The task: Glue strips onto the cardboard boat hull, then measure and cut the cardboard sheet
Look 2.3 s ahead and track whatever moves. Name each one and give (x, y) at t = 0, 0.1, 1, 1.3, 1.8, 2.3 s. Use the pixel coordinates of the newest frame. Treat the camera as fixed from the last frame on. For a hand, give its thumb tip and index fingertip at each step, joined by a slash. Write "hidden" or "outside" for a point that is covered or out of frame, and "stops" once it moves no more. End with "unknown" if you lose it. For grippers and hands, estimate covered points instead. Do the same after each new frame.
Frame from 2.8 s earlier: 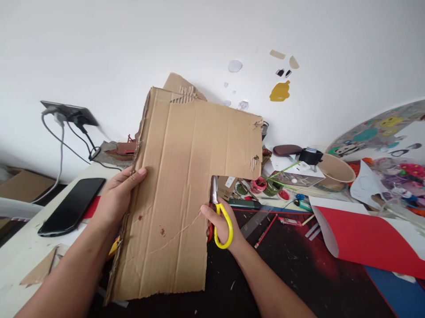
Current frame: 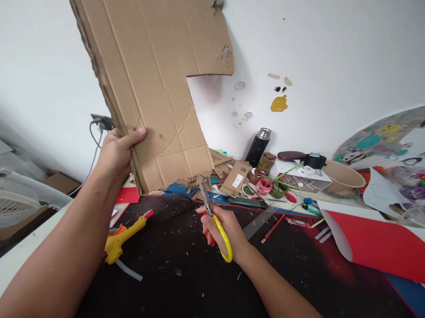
large L-shaped brown cardboard sheet: hidden (155, 75) (171, 88) (176, 92) (176, 91) hidden
right hand: (199, 215)/(196, 213) (200, 213)/(197, 212) (205, 208)/(202, 208) (201, 211)/(200, 210) stops

